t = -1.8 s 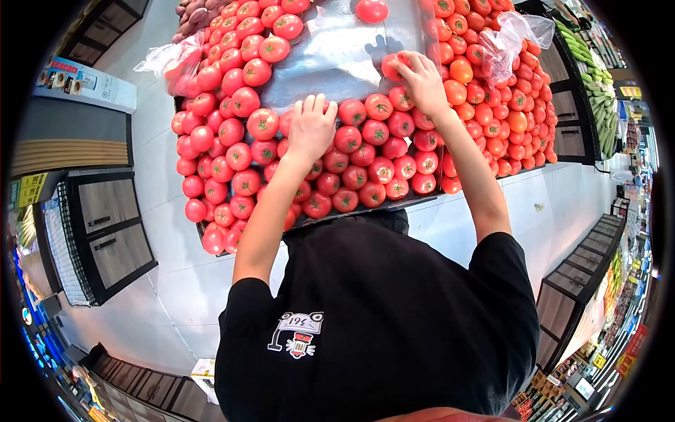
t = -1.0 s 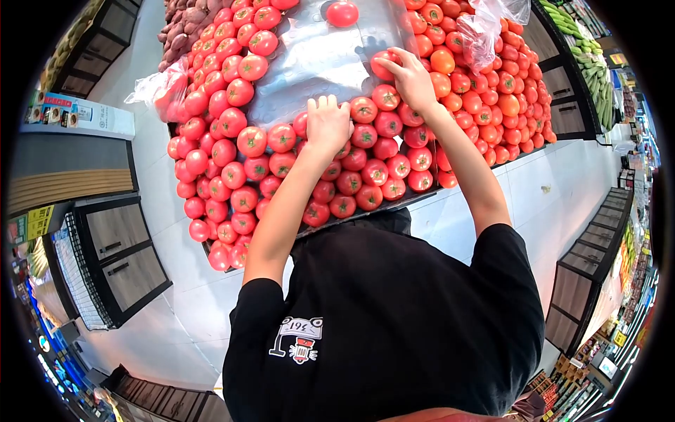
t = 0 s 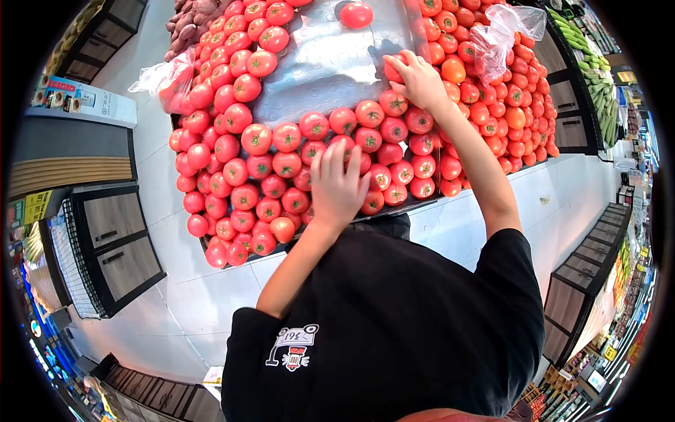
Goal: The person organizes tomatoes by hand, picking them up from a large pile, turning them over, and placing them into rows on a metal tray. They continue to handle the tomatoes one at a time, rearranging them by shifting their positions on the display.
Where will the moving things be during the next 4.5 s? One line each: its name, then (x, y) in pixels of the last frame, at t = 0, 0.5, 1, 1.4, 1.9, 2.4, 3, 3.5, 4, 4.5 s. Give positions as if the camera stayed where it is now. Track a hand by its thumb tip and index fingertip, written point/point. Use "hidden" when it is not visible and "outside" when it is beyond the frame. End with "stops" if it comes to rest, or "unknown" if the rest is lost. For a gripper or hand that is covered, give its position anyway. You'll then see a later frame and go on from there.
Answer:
round red tomato: (355, 16) (354, 17) (352, 17) (353, 15) (357, 94) (387, 74) (370, 81) (355, 87) (382, 72) (385, 74)
left hand: (367, 174)/(357, 147) (286, 235)/(265, 224) (283, 234)/(263, 223) (280, 217)/(260, 207) (377, 101)/(360, 81) (398, 90)/(379, 63) (389, 80)/(368, 60) (354, 97)/(342, 72) (279, 248)/(259, 242) (292, 242)/(271, 222)
right hand: (394, 81)/(387, 55) (403, 76)/(396, 56) (365, 33)/(348, 14) (340, 28)/outside (359, 128)/(352, 81) (407, 89)/(392, 53) (385, 95)/(368, 59) (362, 100)/(350, 79) (380, 74)/(373, 62) (385, 76)/(374, 62)

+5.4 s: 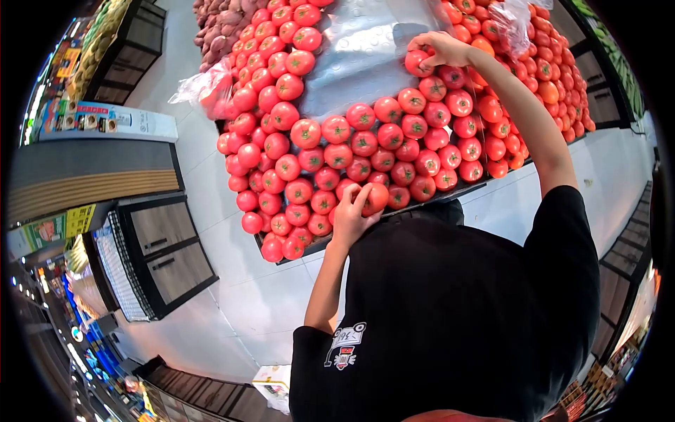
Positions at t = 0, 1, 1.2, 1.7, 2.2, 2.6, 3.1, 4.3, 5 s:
orange-red tomato: (372, 197) (396, 77) stops
pinkish-red tomato: (332, 228) (332, 228) (332, 228) (332, 228) (347, 207) (362, 220) (369, 178) (368, 90) (368, 90)
pinkish-red tomato: (293, 248) (293, 248) (293, 248) (293, 248) (293, 248) (293, 248) (293, 248) (303, 224) (338, 92)
left hand: (379, 211)/(371, 185) (407, 89)/(390, 60) (407, 89)/(392, 62) (361, 166)/(339, 148) (361, 218)/(333, 210) (349, 228)/(367, 220) (347, 222)/(354, 216) (322, 224)/(295, 209) (356, 98)/(341, 77)
right hand: (424, 66)/(411, 50) (425, 67)/(410, 55) (426, 67)/(410, 55) (433, 116)/(436, 90) (414, 213)/(411, 195) (388, 246)/(375, 207) (367, 202)/(357, 167) (392, 156)/(392, 138) (413, 184)/(419, 167)

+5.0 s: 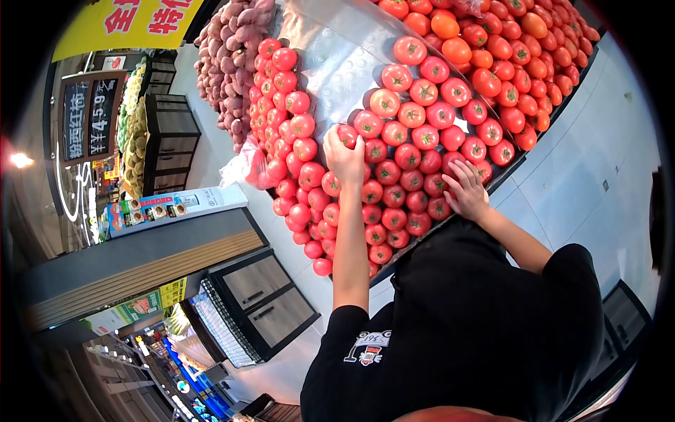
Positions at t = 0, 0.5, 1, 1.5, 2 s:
smooth pinkish-red tomato: (344, 285) (344, 285) (343, 285) (344, 285) (333, 267)
left hand: (360, 137)/(337, 125) (358, 149)/(334, 136) (344, 282)/(324, 288) (347, 283)/(331, 287) (320, 277)/(327, 265)
right hand: (447, 192)/(443, 175) (448, 190)/(442, 175) (444, 189)/(438, 175) (408, 216)/(399, 203) (351, 158)/(338, 140)

